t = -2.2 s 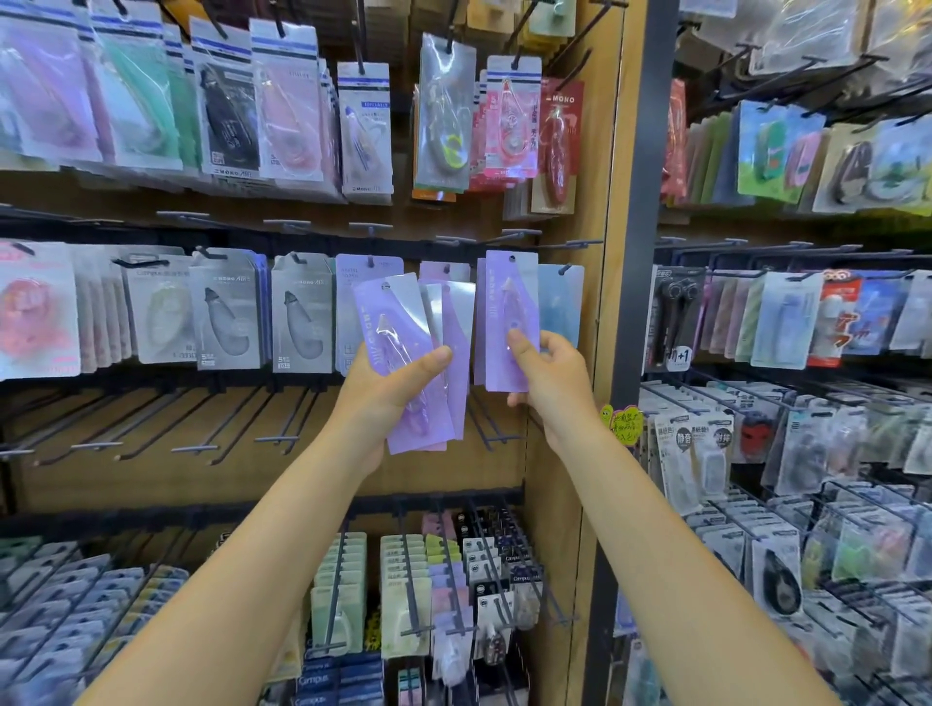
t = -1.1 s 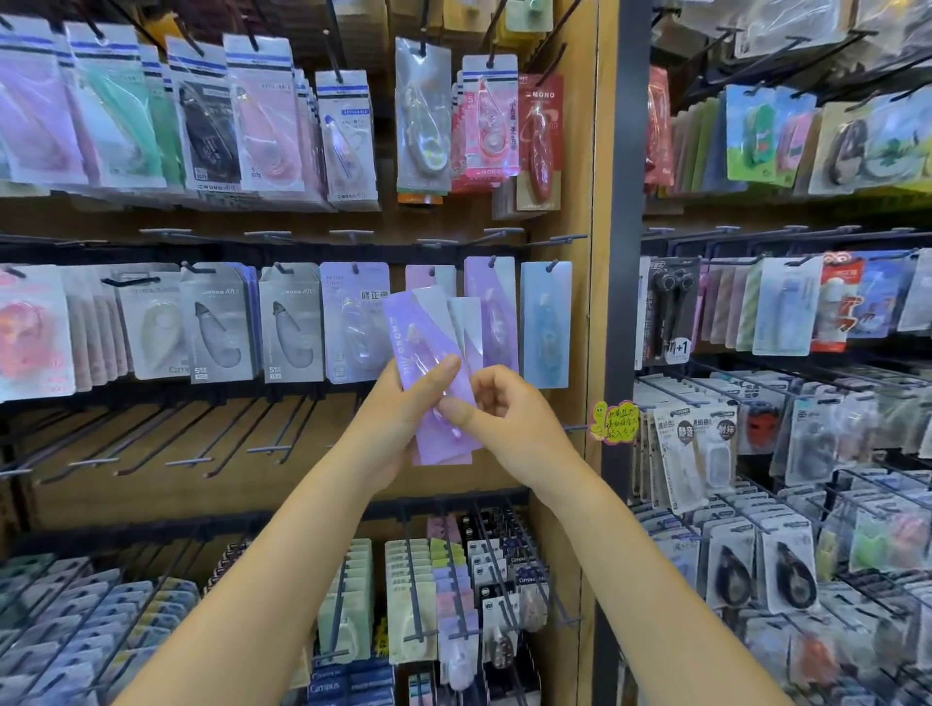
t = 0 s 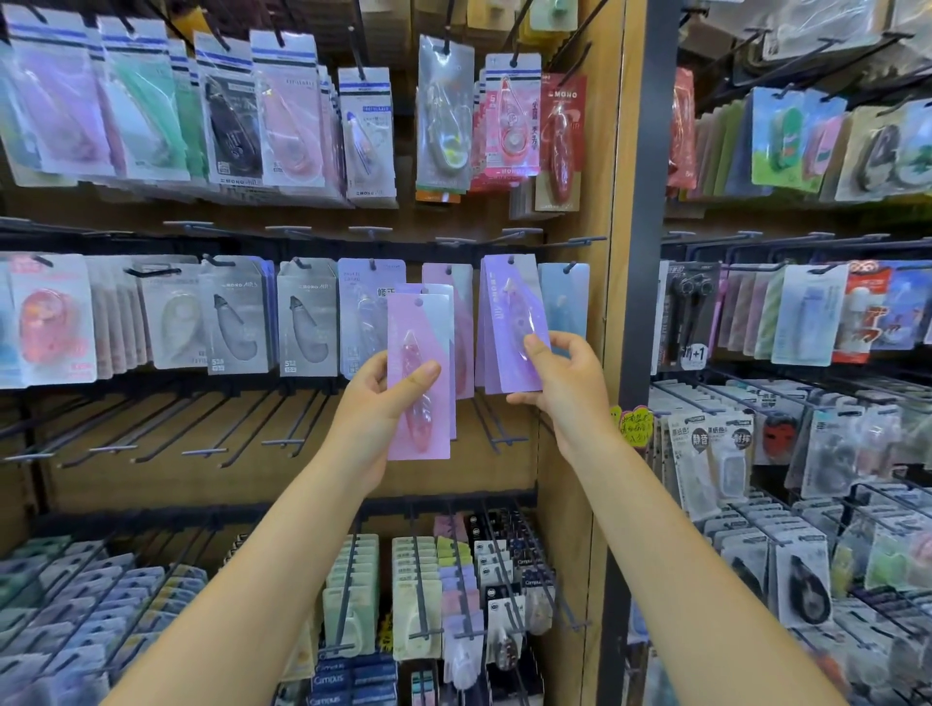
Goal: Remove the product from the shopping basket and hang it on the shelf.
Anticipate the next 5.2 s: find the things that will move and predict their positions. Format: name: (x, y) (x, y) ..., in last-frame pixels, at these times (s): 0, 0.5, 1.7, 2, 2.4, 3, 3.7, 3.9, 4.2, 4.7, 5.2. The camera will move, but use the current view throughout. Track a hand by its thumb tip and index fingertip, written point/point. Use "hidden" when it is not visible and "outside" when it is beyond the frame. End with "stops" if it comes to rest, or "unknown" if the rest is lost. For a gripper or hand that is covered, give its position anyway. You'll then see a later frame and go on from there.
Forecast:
purple correction tape pack: (517, 323) (509, 326) (489, 305) stops
pink correction tape pack: (419, 374) (424, 368) (435, 364) (435, 358) (454, 336) (451, 331) hidden hidden hidden hidden (446, 320)
purple correction tape pack: hidden hidden hidden (404, 397) (378, 369) (389, 358) (451, 336) (449, 332) (449, 333) (445, 346) (436, 345)
left hand: (435, 362)/(431, 350) (439, 354)/(429, 348) (450, 352)/(433, 351) (418, 383)/(418, 371) (382, 376)/(384, 364) (394, 365)/(393, 350) (443, 347)/(431, 331) (440, 340)/(428, 326) (439, 338)/(418, 322) (434, 356)/(426, 289) (422, 340)/(399, 283)
right hand: (529, 332)/(535, 333) (519, 338)/(529, 344) (427, 393)/(448, 380) (441, 378)/(446, 367) (457, 345)/(467, 336) (453, 342)/(459, 318) (461, 335)/(457, 336) (461, 328)/(464, 327) (460, 329)/(474, 304) (447, 345)/(453, 296) (434, 343)/(468, 289)

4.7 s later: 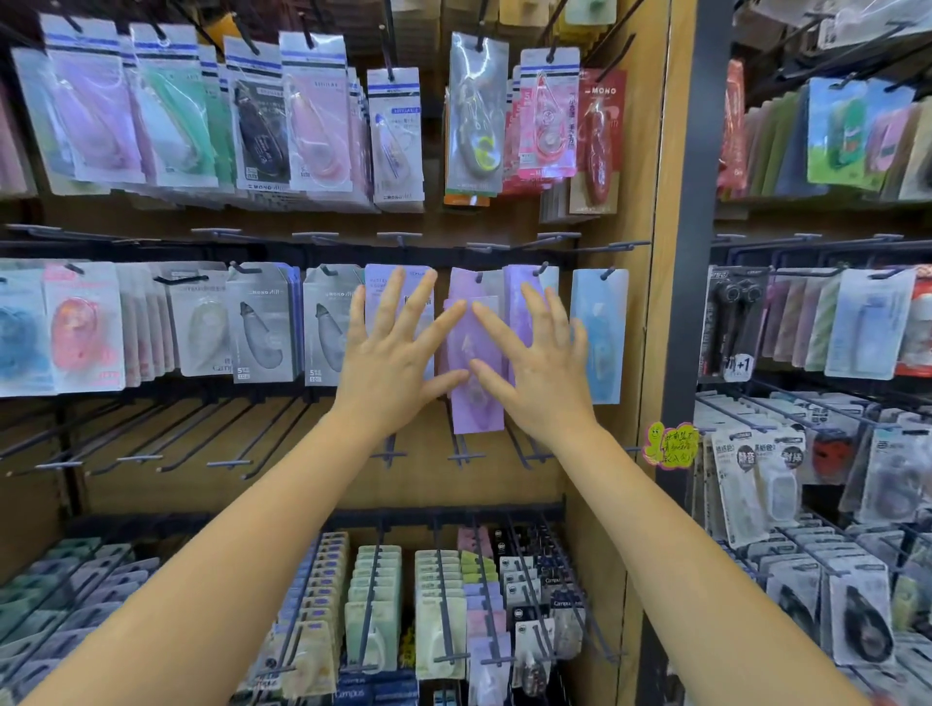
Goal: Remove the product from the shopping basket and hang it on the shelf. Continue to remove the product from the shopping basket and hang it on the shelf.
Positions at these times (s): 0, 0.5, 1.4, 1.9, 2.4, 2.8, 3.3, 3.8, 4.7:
purple correction tape pack: (475, 357) (465, 356) (511, 349) (516, 366) (549, 339) (542, 337) (532, 330) (532, 330) hidden
left hand: (463, 367)/(456, 297) (450, 350)/(427, 290) (489, 368)/(461, 317) (503, 386)/(485, 339) (509, 359)/(488, 299) (510, 352)/(487, 304) (496, 351)/(480, 305) (498, 360)/(482, 328) outside
right hand: (477, 356)/(484, 303) (463, 353)/(499, 296) (522, 331)/(537, 315) (520, 354)/(545, 313) (558, 330)/(579, 288) (548, 317)/(568, 285) (526, 345)/(542, 295) (558, 364)/(563, 331) outside

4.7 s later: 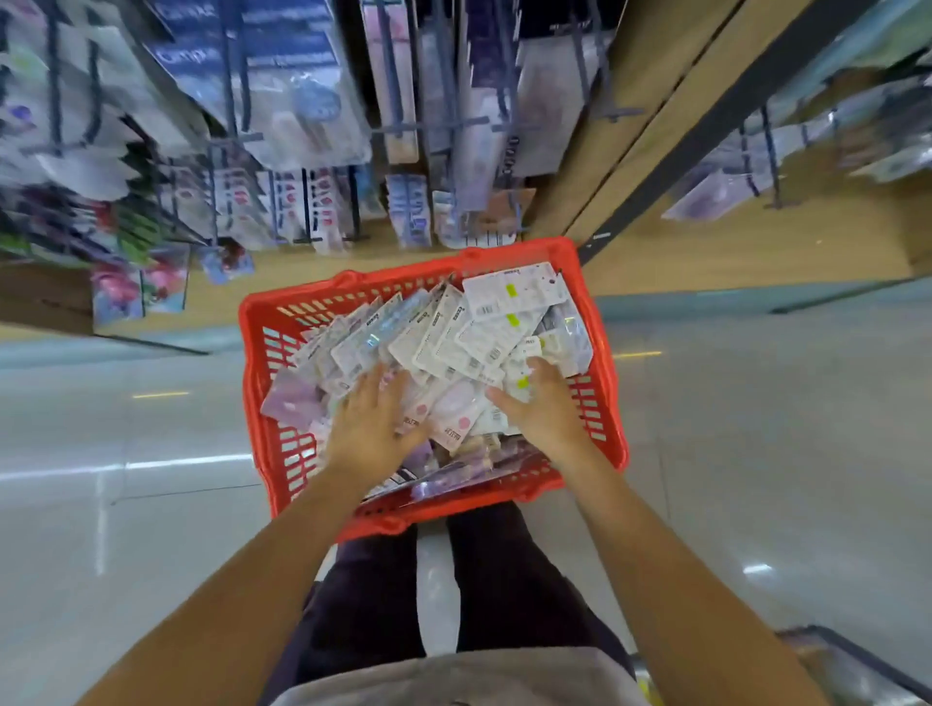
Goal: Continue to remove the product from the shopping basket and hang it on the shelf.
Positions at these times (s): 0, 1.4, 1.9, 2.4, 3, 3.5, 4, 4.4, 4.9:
blue correction tape pack: hidden (398, 323) (436, 353) (426, 364) (281, 406) (198, 444) (188, 429) (246, 404) (303, 396)
pink correction tape pack: (293, 397) (293, 397) (293, 397) (293, 397) hidden hidden (307, 401) (325, 400) (367, 390)
white Campus correction tape pack: hidden (463, 385) (492, 355) (479, 322) (304, 353) (223, 408) (220, 389) (263, 325) (324, 294)
white-backed correction tape pack: hidden hidden hidden hidden hidden (151, 433) (145, 416) (217, 468) hidden
left hand: (432, 417)/(403, 368) (402, 387)/(407, 351) (434, 355)/(436, 369) (468, 339)/(454, 323) (294, 384)/(301, 351) (208, 428)/(218, 405) (197, 412)/(221, 392) (263, 390)/(277, 363) (337, 377)/(337, 344)
right hand: (484, 390)/(521, 364) (479, 374)/(476, 353) (494, 371)/(485, 347) (478, 338)/(465, 318) (302, 396)/(300, 357) (242, 424)/(281, 363) (270, 347)/(299, 358) (309, 347)/(305, 365) (354, 341)/(370, 358)

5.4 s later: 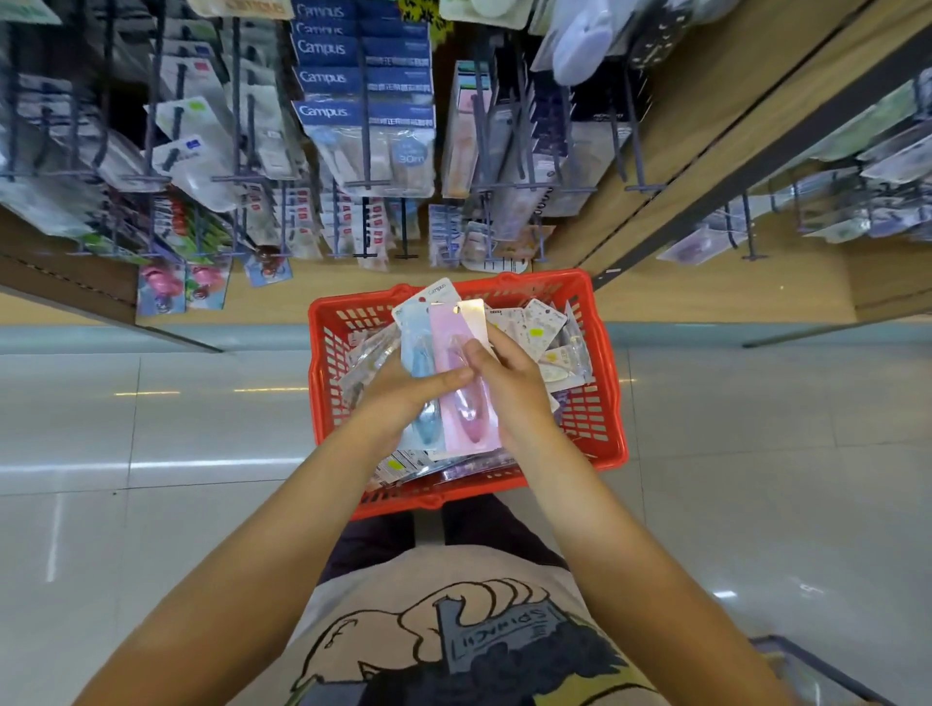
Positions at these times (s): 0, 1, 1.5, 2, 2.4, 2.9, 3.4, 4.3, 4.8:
blue correction tape pack: (419, 376) (439, 387) (433, 382) (451, 236) outside outside outside hidden hidden
pink correction tape pack: (465, 377) (469, 386) (467, 380) (520, 234) outside outside outside hidden hidden
green Campus correction tape pack: hidden (508, 372) (542, 388) (652, 237) outside hidden hidden hidden hidden
green Campus correction tape pack: hidden hidden hidden (590, 206) outside hidden outside hidden hidden
white Campus correction tape pack: (427, 297) (449, 327) (451, 315) (488, 79) hidden hidden hidden hidden hidden
white-backed correction tape pack: hidden (460, 445) (451, 448) (491, 370) (489, 215) (466, 126) (345, 134) (433, 133) outside
left hand: (481, 378)/(460, 340) (488, 379)/(468, 388) (491, 388)/(465, 369) (541, 254)/(522, 232) outside outside outside unknown
right hand: (470, 345)/(463, 326) (496, 378)/(516, 370) (528, 381)/(543, 357) (639, 238)/(623, 199) outside unknown

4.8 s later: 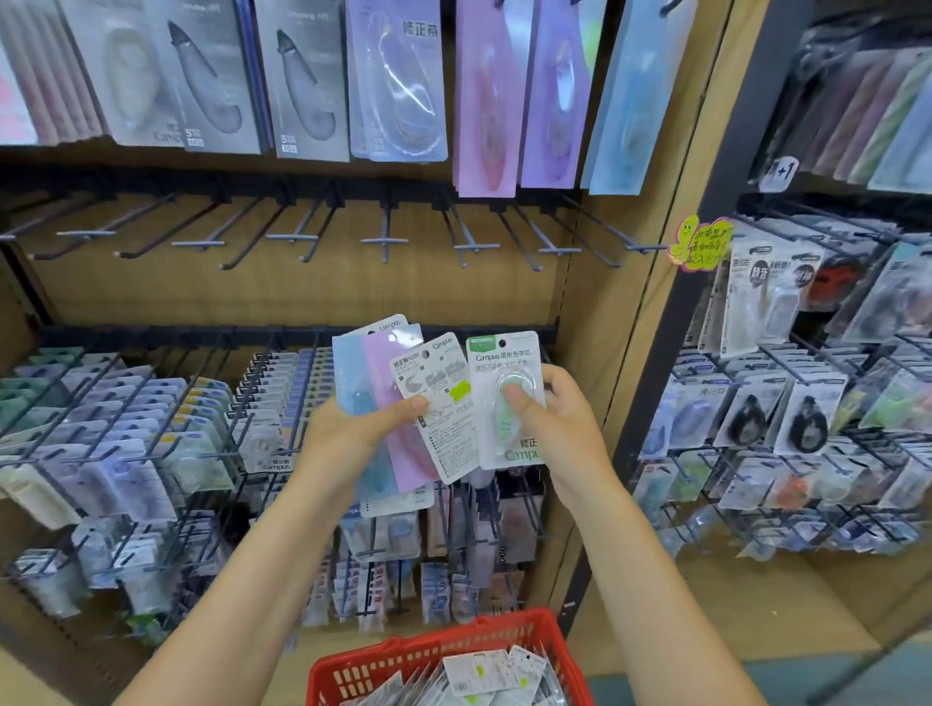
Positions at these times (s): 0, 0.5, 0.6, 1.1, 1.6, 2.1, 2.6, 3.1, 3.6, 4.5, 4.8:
blue correction tape pack: (363, 415) (423, 376) (436, 374) (457, 368) (470, 380) (433, 385) (415, 388) (421, 390) (432, 382) (492, 366) (494, 364)
pink correction tape pack: (403, 408) (463, 378) (473, 377) (497, 369) (506, 379) (485, 377) (465, 375) (462, 382) (475, 371) (540, 362) (542, 358)
green Campus correction tape pack: (508, 399) (603, 328) (604, 322) (613, 315) (606, 304) (606, 304) (606, 304) (606, 304) (606, 304) hidden hidden
green Campus correction tape pack: (441, 408) (530, 385) (544, 383) (570, 372) (573, 379) (565, 360) (509, 368) (504, 372) (536, 373) (636, 315) (633, 314)
white Campus correction tape pack: (383, 323) (455, 293) (468, 292) (491, 286) (497, 298) (454, 294) (423, 296) (436, 299) (455, 289) (518, 276) (520, 274)
white-backed correction tape pack: (398, 502) (441, 467) (452, 465) (480, 453) (497, 465) (473, 470) (461, 471) (467, 477) (478, 467) (520, 450) (520, 447)
left hand: (424, 403)/(411, 382) (486, 383)/(470, 359) (495, 381)/(477, 356) (520, 368)/(501, 344) (537, 377)/(514, 356) (496, 370)/(480, 358) (472, 361)/(458, 353) (487, 370)/(465, 355) (497, 363)/(482, 348) (547, 357)/(529, 341) (552, 353)/(530, 338)
right hand: (509, 384)/(512, 374) (602, 309)/(598, 327) (606, 307)/(601, 319) (617, 301)/(612, 313) (545, 395)/(539, 397) (554, 375)/(554, 369) (510, 383)/(508, 354) (496, 383)/(523, 341) (529, 377)/(557, 343) (613, 322)/(618, 312) (610, 328)/(602, 354)

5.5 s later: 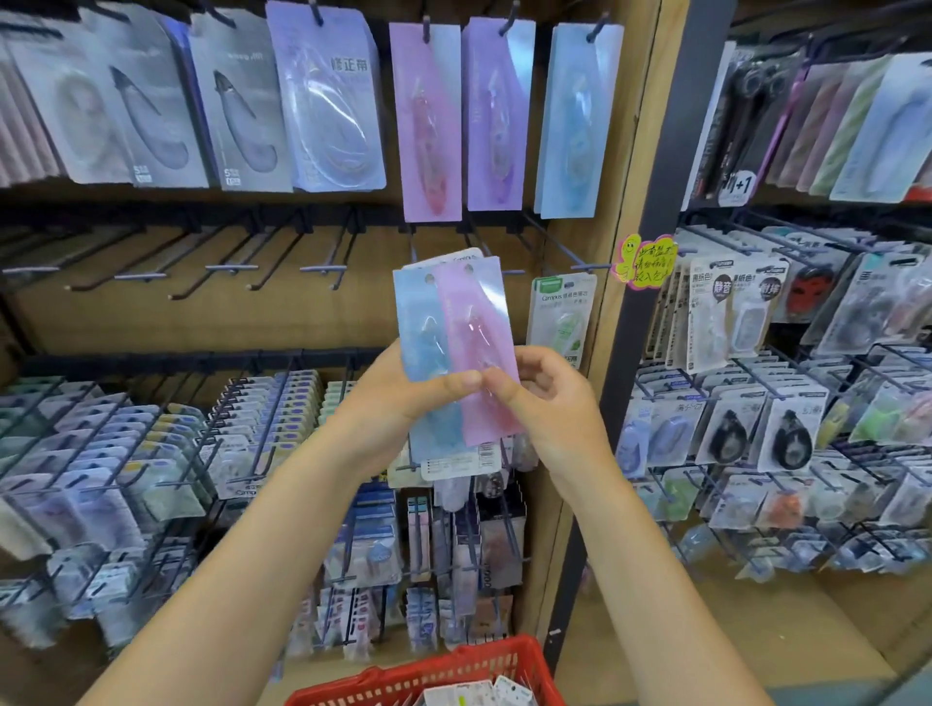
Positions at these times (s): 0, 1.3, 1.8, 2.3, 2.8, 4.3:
blue correction tape pack: (428, 364) (286, 190) (317, 181) (340, 214) (318, 205) (419, 366)
pink correction tape pack: (482, 349) (437, 129) (428, 119) stops
white Campus correction tape pack: (449, 259) (333, 142) (367, 139) (412, 151) (386, 201) (496, 355)
white-backed correction tape pack: (460, 461) (321, 303) (343, 300) (358, 321) (369, 299) (446, 421)
left hand: (480, 375)/(471, 338) (316, 172)/(301, 156) (352, 172)/(343, 153) (374, 218)/(369, 177) (349, 184)/(341, 161) (430, 346)/(430, 331)
right hand: (484, 370)/(496, 357) (434, 110)/(440, 116) (391, 128)/(394, 150) (413, 152)/(398, 133) (389, 164)/(368, 123) (500, 352)/(507, 333)

